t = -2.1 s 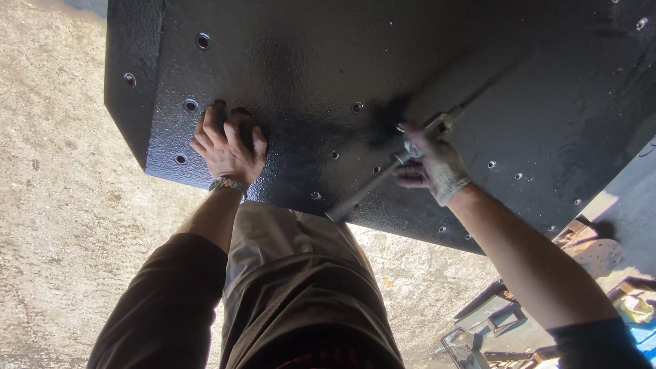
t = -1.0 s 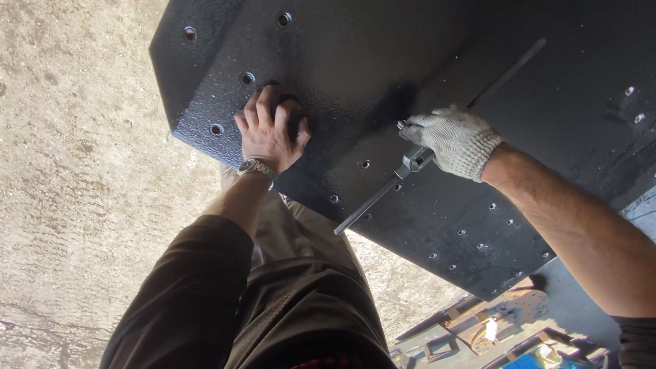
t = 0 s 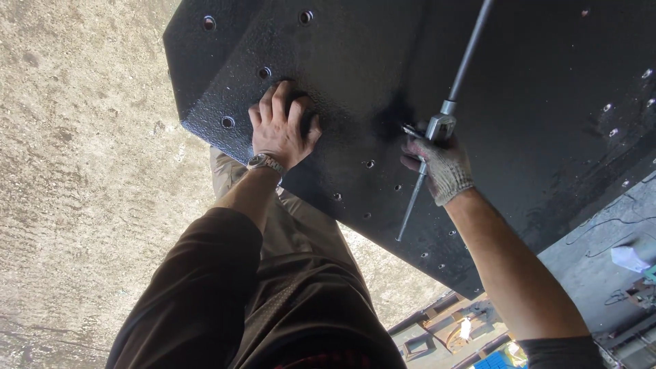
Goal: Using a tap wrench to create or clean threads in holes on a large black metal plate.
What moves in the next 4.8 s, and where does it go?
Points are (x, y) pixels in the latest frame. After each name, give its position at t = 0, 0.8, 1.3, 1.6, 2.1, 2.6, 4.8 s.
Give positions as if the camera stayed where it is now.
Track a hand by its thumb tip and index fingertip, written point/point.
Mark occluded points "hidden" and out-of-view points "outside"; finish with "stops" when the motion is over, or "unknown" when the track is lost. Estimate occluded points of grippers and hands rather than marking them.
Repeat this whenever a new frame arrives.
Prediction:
metal tap wrench with tap: (439, 131) (433, 143) (429, 147) (428, 148) (429, 151) (424, 149) hidden
left hand: (315, 121)/(305, 98) (314, 124)/(304, 102) (312, 124)/(304, 102) (314, 124)/(304, 101) (313, 124)/(302, 98) (310, 123)/(300, 99) (238, 279)/(239, 276)
right hand: (414, 143)/(422, 128) (442, 149)/(440, 132) (433, 152)/(436, 136) (421, 158)/(425, 153) (419, 140)/(436, 130) (421, 152)/(421, 132) (260, 184)/(277, 146)

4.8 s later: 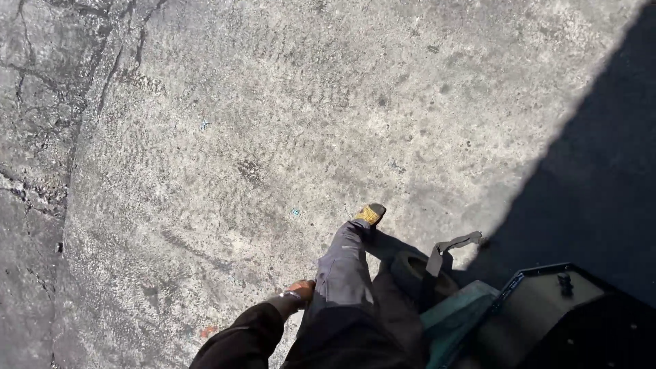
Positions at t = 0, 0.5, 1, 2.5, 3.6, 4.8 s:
left hand: (318, 294)/(314, 289) (373, 274)/(373, 269) (597, 312)/(596, 289) (612, 320)/(608, 295) (624, 321)/(625, 300) (627, 329)/(628, 308)
right hand: (484, 348)/(526, 362) outside outside outside outside outside

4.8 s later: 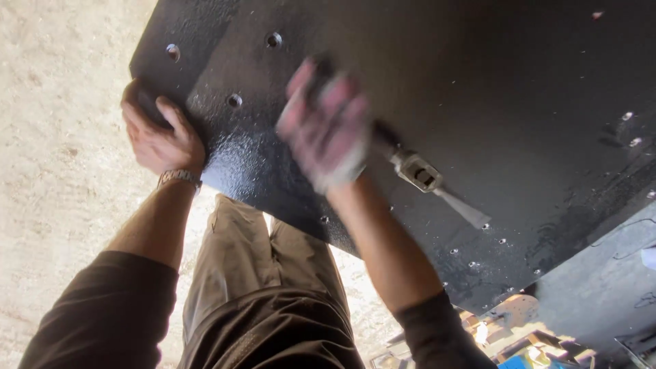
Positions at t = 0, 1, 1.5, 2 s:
metal tap wrench with tap: (418, 172) (412, 171) (418, 165) (402, 157)
right hand: (356, 102)/(333, 114) (442, 172)/(445, 180) (394, 222)/(384, 197) (385, 158)/(414, 125)

